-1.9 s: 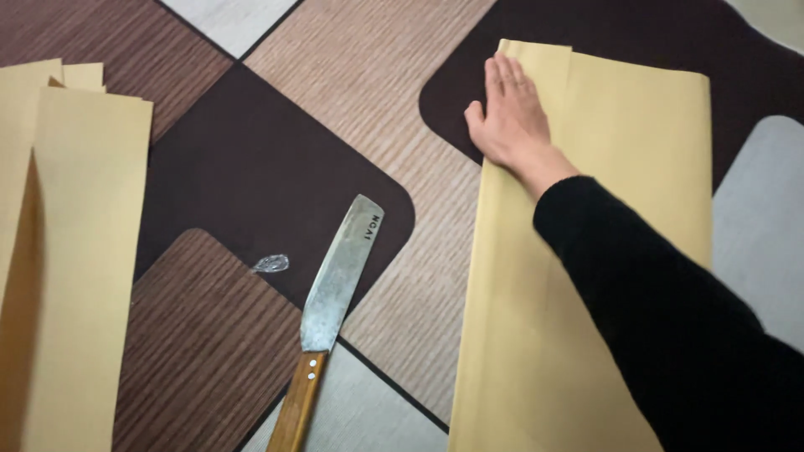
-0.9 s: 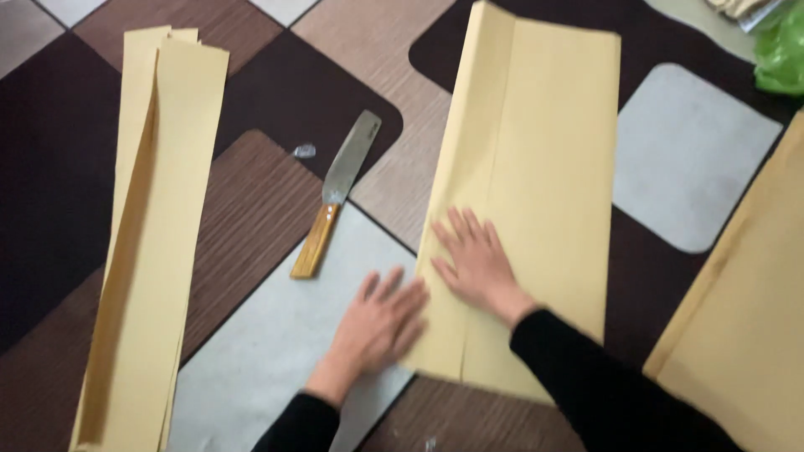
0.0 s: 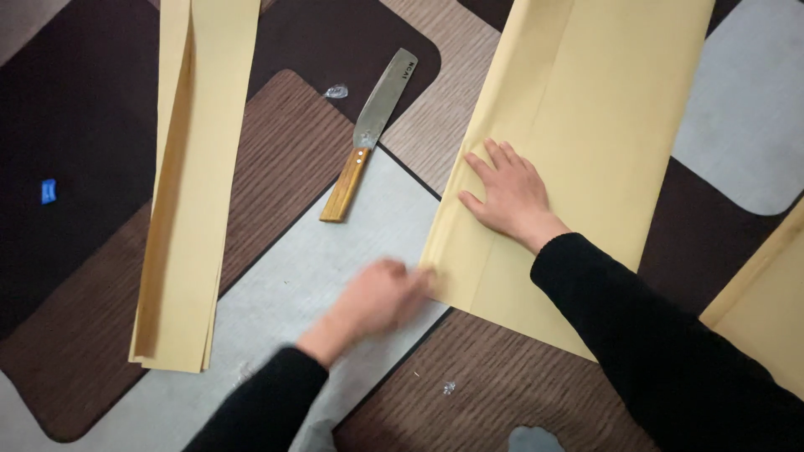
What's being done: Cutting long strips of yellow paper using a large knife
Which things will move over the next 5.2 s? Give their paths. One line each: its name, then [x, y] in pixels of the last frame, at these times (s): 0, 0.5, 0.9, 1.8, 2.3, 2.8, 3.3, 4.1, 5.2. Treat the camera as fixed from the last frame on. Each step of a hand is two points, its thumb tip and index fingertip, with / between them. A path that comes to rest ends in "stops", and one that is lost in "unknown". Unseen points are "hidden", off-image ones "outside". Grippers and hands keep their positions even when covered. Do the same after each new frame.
large knife with wooden handle: [368, 136] [369, 180] [451, 358] [427, 297] [416, 314] [406, 320] [407, 296] [414, 221] [413, 207]
left hand: [418, 288]/[417, 277] [371, 232]/[354, 218] [437, 399]/[420, 376] [429, 329]/[411, 312] [416, 356]/[398, 339] [405, 362]/[387, 342] [402, 331]/[387, 311] [407, 256]/[391, 237] [419, 248]/[404, 226]
right hand: [461, 192]/[468, 157] [463, 194]/[471, 155] [461, 191]/[467, 152] [458, 191]/[473, 151] [459, 194]/[473, 151] [458, 195]/[473, 150] [460, 196]/[477, 149] [455, 206]/[489, 150] [505, 72]/[508, 33]

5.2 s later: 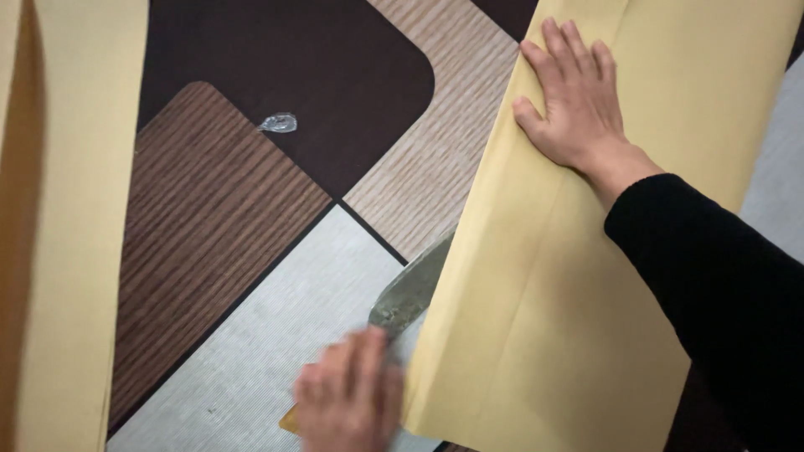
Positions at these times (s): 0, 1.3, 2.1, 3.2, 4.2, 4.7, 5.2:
large knife with wooden handle: [394, 311] [434, 216] [473, 100] [466, 95] [496, 37] outside [404, 96]
left hand: [403, 368]/[381, 336] [418, 257]/[402, 227] [452, 156]/[437, 119] [464, 148]/[427, 105] [476, 90]/[461, 79] outside [385, 153]/[364, 134]
right hand: [519, 103]/[524, 46] [523, 90]/[531, 43] [514, 101]/[548, 38] outside outside outside outside

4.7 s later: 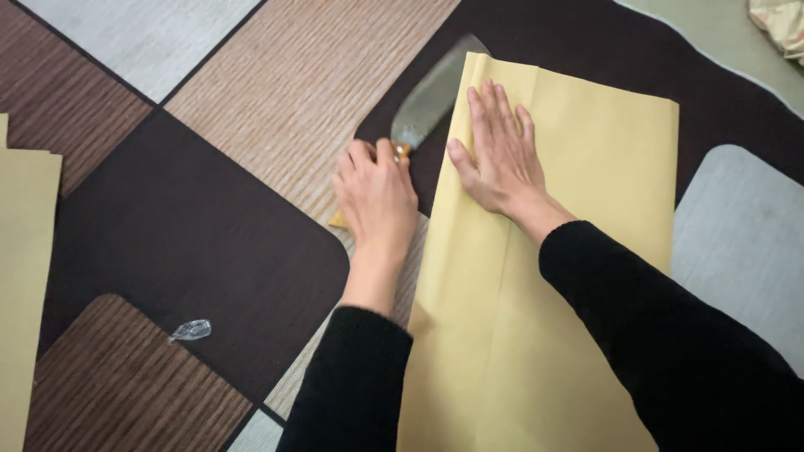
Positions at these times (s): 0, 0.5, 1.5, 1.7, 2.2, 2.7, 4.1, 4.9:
large knife with wooden handle: [410, 131] [316, 298] [310, 312] stops
large folded yellow paper sheet: [546, 301] [546, 301] [546, 301] [546, 301] [546, 301] [546, 301] [495, 319] [514, 334]
long yellow paper strip: hidden [458, 302] [427, 360] [430, 370] [400, 362] [316, 408] [14, 382] [14, 382]
left hand: [404, 162]/[389, 160] [307, 344]/[283, 326] outside/[382, 403] outside/[394, 423] outside/[346, 413] outside/[287, 446] outside outside
right hand: [453, 142]/[472, 87] [459, 138]/[476, 140] outside/[425, 434] outside/[452, 417] [401, 447]/[436, 394] outside/[341, 390] outside outside

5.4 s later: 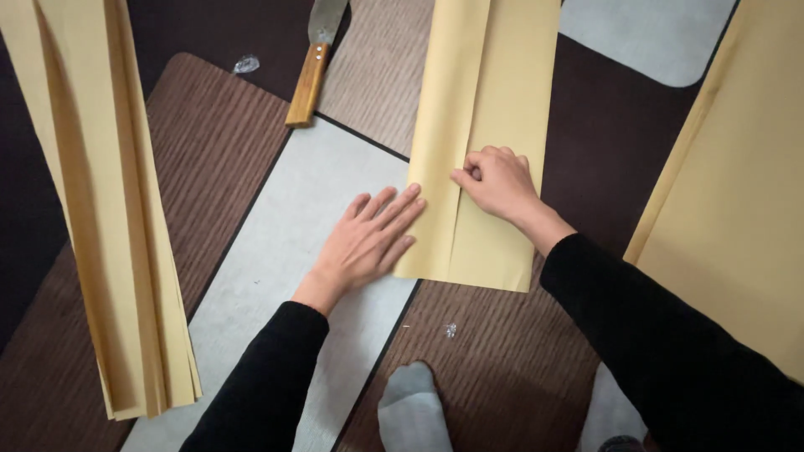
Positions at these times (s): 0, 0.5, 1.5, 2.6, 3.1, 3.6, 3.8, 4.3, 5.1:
large folded yellow paper sheet: [487, 100] [486, 99] [485, 97] [483, 84] [487, 59] stops
left hand: [412, 238]/[424, 198] [417, 253]/[424, 206] [419, 256]/[424, 209] [419, 243]/[422, 210] unknown
right hand: [452, 172]/[468, 176] [459, 176]/[476, 178] [459, 179]/[476, 175] [421, 16]/outside outside outside [430, 124]/[434, 79] [436, 148]/[442, 108] [432, 144]/[442, 103]

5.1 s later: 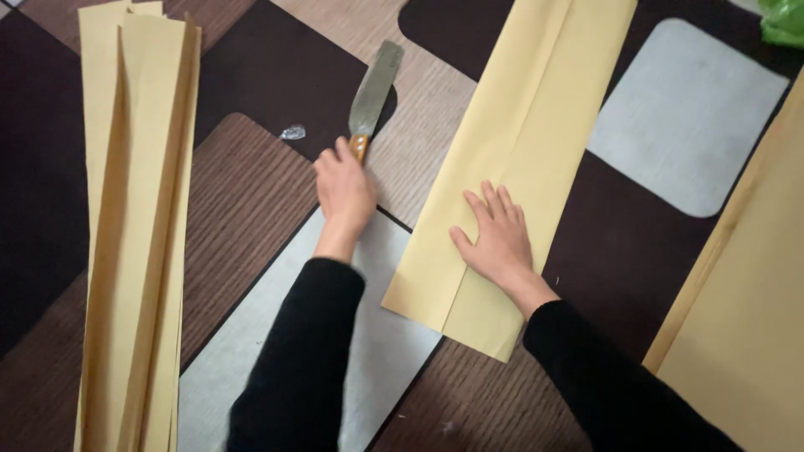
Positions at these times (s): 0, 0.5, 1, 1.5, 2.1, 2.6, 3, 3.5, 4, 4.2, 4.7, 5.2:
large knife with wooden handle: [362, 129] [395, 377] [409, 393] [395, 332] [388, 333] [383, 341] [382, 340] [377, 340] [378, 311] [379, 299] [400, 224] [401, 217]
left hand: [361, 182]/[339, 144] [373, 415]/[362, 384] [390, 436]/[380, 405] [392, 374]/[376, 351] [387, 374]/[368, 352] [375, 381]/[359, 358] [374, 382]/[358, 359] [366, 378]/[351, 353] [370, 350]/[355, 326] [371, 338]/[357, 313] [385, 263]/[373, 241] [433, 264]/[429, 254]
right hand: [453, 232]/[468, 194] [467, 203]/[473, 185] [459, 201]/[470, 190] [458, 208]/[470, 191] [452, 216]/[472, 188] [453, 218]/[472, 188] [452, 218]/[475, 185] [451, 219]/[475, 185] [449, 222]/[477, 183] [448, 224]/[483, 174] [446, 233]/[485, 179] [470, 163]/[491, 149]

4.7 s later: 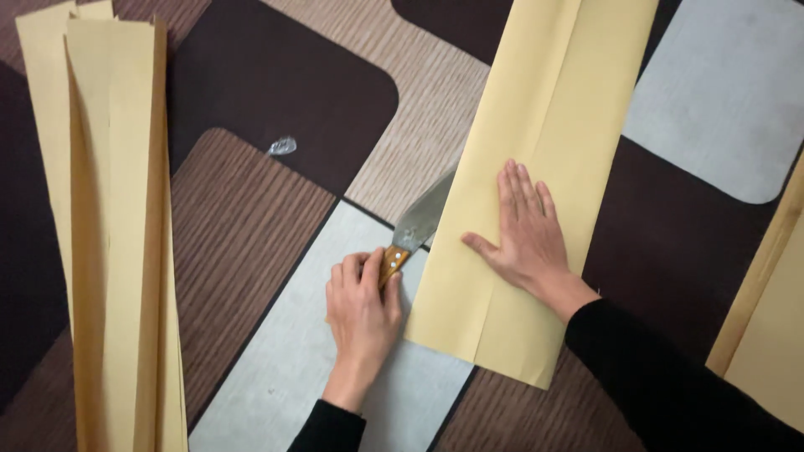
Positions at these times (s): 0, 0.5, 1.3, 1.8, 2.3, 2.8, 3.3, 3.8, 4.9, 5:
large knife with wooden handle: [410, 235] [410, 229] [423, 223] [425, 205] [443, 139] [467, 57] outside [328, 213] [326, 207] hidden
long yellow paper strip: hidden hidden hidden hidden hidden hidden [481, 177] [481, 177] [406, 134] [365, 146]
left hand: [397, 281]/[381, 256] [452, 281]/[446, 270] [418, 247]/[401, 228] [421, 230]/[405, 209] [438, 166]/[422, 146] [465, 85]/[449, 64] [480, 15]/outside [339, 233]/[313, 216] [336, 240]/[325, 248] [279, 255]/[275, 273]
right hand: [461, 240]/[500, 175] [482, 158]/[504, 139] [494, 72]/[508, 33] [497, 69]/[511, 33] [497, 71]/[523, 26] [489, 85]/[517, 34] [485, 83]/[515, 36] [501, 72]/[517, 75] [429, 323]/[442, 266] [428, 329]/[437, 274]

